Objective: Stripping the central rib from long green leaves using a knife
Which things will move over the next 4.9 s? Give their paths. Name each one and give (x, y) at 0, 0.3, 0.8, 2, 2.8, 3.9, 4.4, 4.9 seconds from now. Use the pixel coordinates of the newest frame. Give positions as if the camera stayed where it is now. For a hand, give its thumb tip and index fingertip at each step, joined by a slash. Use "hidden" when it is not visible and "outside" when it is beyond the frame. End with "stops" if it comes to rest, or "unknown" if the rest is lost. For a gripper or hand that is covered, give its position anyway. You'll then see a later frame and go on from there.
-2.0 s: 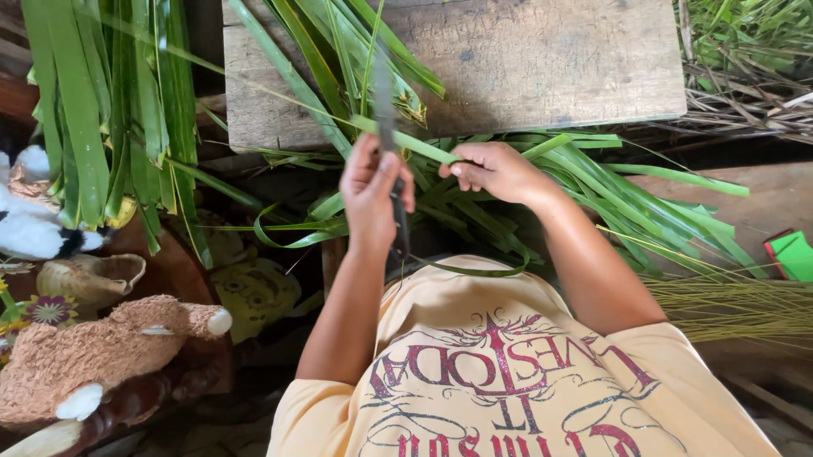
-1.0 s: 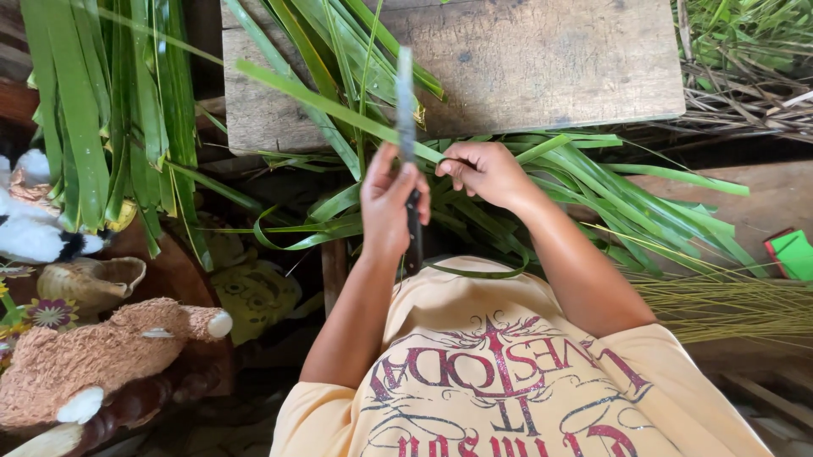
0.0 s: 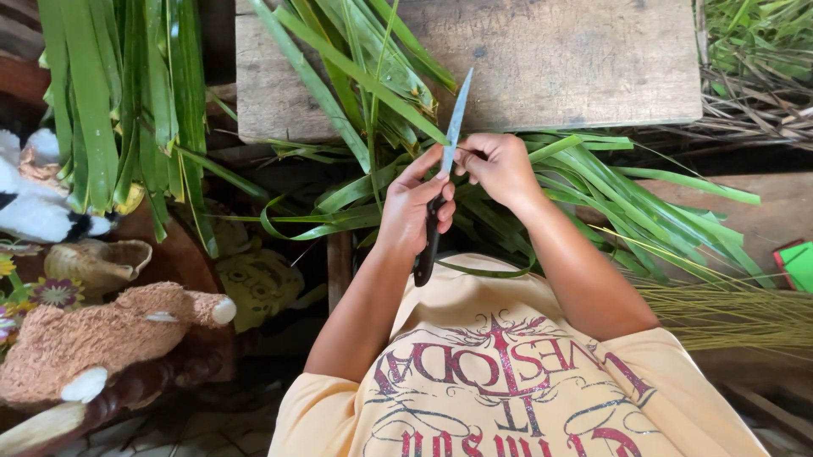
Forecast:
black-handled kitchen knife: (443, 175) (437, 171) (417, 160) (373, 155) (462, 173) (432, 156) (393, 142) (404, 145)
green palm leaf with thin yellow rib: (387, 96) (379, 96) (383, 109) (405, 157) (545, 113) (455, 137) (452, 158) (454, 162)
left hand: (446, 173)/(439, 143) (439, 170)/(428, 140) (420, 161)/(403, 133) (375, 155)/(353, 130) (463, 183)/(459, 143) (434, 162)/(423, 125) (396, 144)/(349, 102) (405, 156)/(368, 113)
right hand: (460, 156)/(451, 159) (454, 154)/(451, 160) (450, 168)/(439, 157) (454, 173)/(447, 166) (534, 113)/(528, 112) (457, 143)/(450, 149) (460, 162)/(450, 162) (454, 162)/(445, 162)

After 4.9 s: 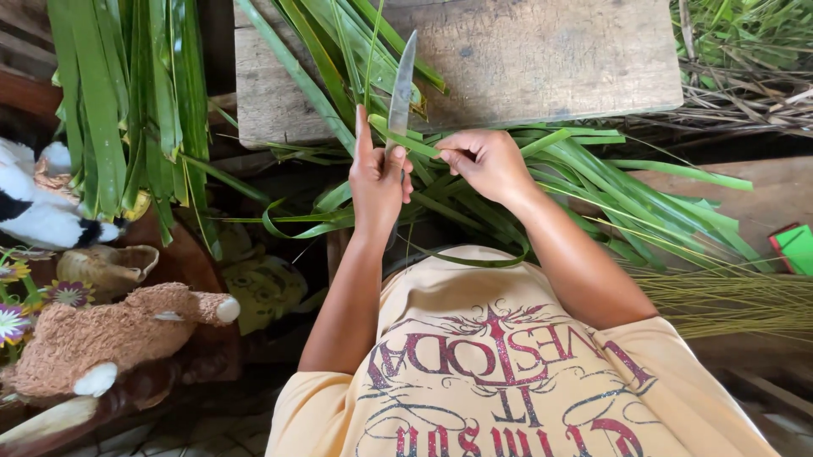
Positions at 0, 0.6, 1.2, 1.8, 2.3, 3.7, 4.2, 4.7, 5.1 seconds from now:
black-handled kitchen knife: (396, 140) (395, 141) (431, 153) (391, 137) (391, 147) (447, 156) (383, 138) (425, 145) (409, 140)
green palm leaf with thin yellow rib: (445, 154) (458, 141) (450, 145) (449, 134) (447, 145) (459, 140) (469, 137) (457, 139) (454, 143)
left hand: (398, 150)/(361, 111) (394, 146)/(385, 116) (433, 159)/(423, 130) (394, 143)/(373, 113) (389, 139)/(379, 116) (448, 161)/(438, 127) (384, 136)/(369, 110) (426, 147)/(417, 120) (413, 139)/(404, 115)
right hand: (444, 154)/(435, 154) (465, 147)/(456, 145) (447, 140)/(443, 140) (448, 142)/(448, 142) (448, 145)/(441, 144) (456, 140)/(453, 145) (470, 139)/(466, 138) (458, 139)/(454, 140) (453, 143)/(447, 143)

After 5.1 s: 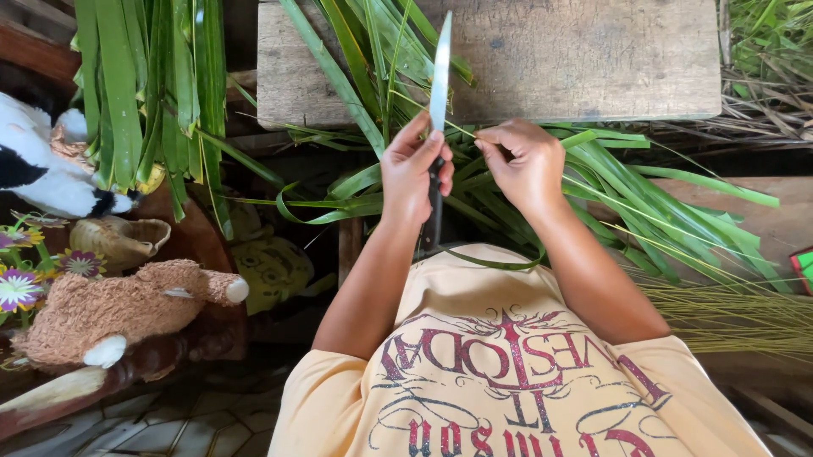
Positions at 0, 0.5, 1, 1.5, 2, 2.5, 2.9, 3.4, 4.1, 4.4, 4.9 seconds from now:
black-handled kitchen knife: (436, 133) (464, 150) (455, 142) (453, 145) (450, 141) (478, 158) (468, 157) (463, 155) (460, 155) (450, 147) (467, 157)
left hand: (440, 132)/(432, 107) (465, 151)/(453, 115) (458, 148)/(447, 113) (456, 152)/(440, 115) (450, 148)/(445, 122) (476, 160)/(469, 126) (467, 159)/(458, 128) (462, 157)/(452, 126) (461, 155)/(452, 124) (453, 150)/(435, 113) (469, 160)/(457, 125)

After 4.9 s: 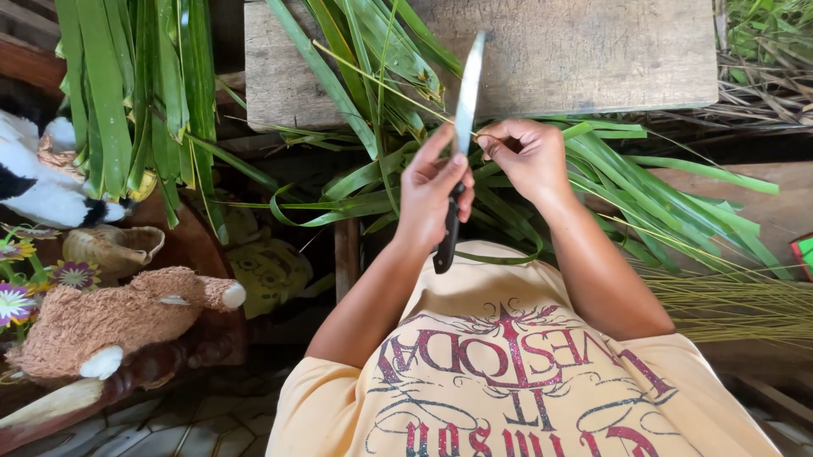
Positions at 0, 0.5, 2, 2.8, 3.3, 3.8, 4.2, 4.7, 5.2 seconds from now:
black-handled kitchen knife: (459, 155) (452, 151) (390, 144) (475, 162) (438, 144) (474, 151) (439, 125) (505, 132) (545, 182)
green palm leaf with thin yellow rib: (480, 136) (477, 138) (499, 137) (491, 137) (489, 140) (504, 136) (577, 166) (681, 204) (759, 229)
left hand: (461, 158)/(448, 123) (455, 157)/(435, 121) (389, 134)/(376, 117) (480, 162)/(470, 130) (439, 142)/(433, 121) (478, 152)/(471, 132) (443, 128)/(435, 112) (507, 139)/(502, 118) (555, 192)/(558, 171)
right hand: (480, 139)/(476, 139) (478, 140)/(474, 137) (501, 139)/(495, 139) (488, 139)/(486, 140) (497, 135)/(487, 142) (509, 139)/(506, 131) (557, 162)/(554, 158) (592, 170)/(585, 169) (605, 205)/(603, 207)

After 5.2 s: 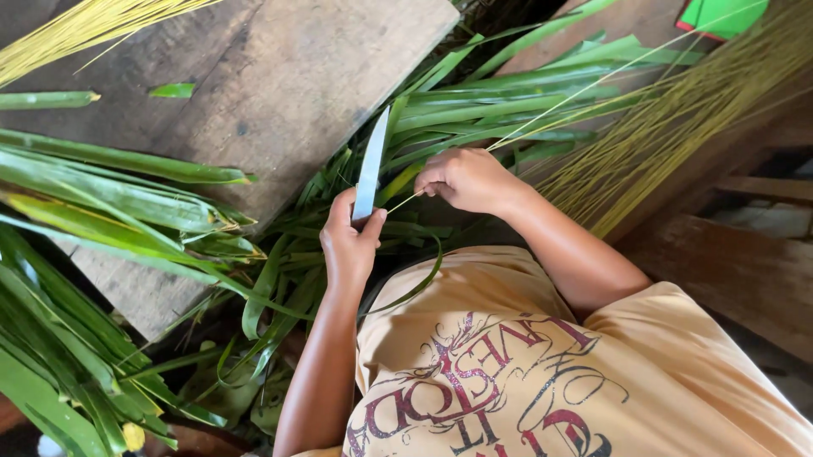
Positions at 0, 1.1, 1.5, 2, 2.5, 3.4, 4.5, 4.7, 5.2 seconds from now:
black-handled kitchen knife: (362, 213) (481, 198) (427, 210) (301, 280) (224, 309) (183, 320) (168, 340) (189, 323) (253, 292)
green palm leaf with thin yellow rib: (559, 105) (614, 137) hidden hidden hidden hidden hidden hidden hidden
long pale green palm leaf: (114, 251) (114, 251) (114, 251) (114, 251) (114, 251) (143, 287) (141, 305) (136, 295) (184, 256)
curled dark green leaf strip: (419, 288) (419, 288) (419, 288) (383, 298) hidden hidden hidden hidden hidden
left hand: (378, 213)/(364, 195) (502, 202)/(494, 188) (446, 217)/(438, 199) (317, 284)/(308, 269) (234, 302)/(210, 307) (195, 313)/(191, 316) (180, 336)/(174, 338) (203, 321)/(203, 325) (265, 294)/(259, 285)
right hand: (423, 190)/(422, 194) (511, 195)/(524, 199) (490, 219)/(498, 217) (366, 299)/(329, 261) (317, 325)/(290, 297) (219, 312)/(228, 281) (342, 215)/(345, 210) (291, 252)/(275, 237) (265, 257)/(260, 250)

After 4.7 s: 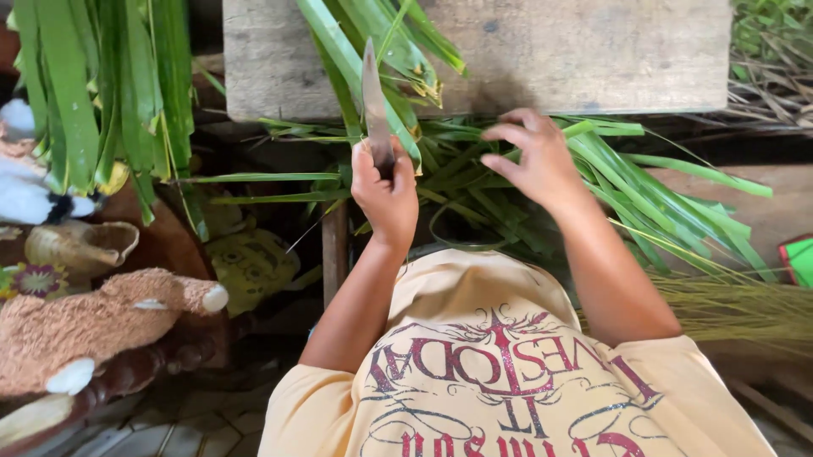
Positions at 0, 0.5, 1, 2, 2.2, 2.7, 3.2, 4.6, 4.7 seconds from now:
black-handled kitchen knife: (379, 137) (445, 162) (449, 161) (380, 134) (377, 135) (430, 168) (388, 153) (368, 145) (378, 144)
long pale green palm leaf: (353, 70) (396, 78) (391, 73) (352, 93) (348, 94) (350, 89) (324, 105) (361, 119) (364, 119)
left hand: (388, 147)/(389, 151) (461, 174)/(449, 162) (451, 169)/(443, 133) (382, 145)/(366, 114) (384, 145)/(361, 116) (435, 175)/(417, 137) (393, 157)/(366, 126) (373, 148)/(347, 122) (386, 150)/(361, 123)
right hand: (483, 160)/(485, 136) (444, 143)/(442, 133) (457, 136)/(455, 143) (463, 176)/(458, 188) (462, 175)/(455, 178) (448, 144)/(444, 146) (462, 145)/(454, 149) (468, 146)/(463, 148) (465, 145)/(458, 144)

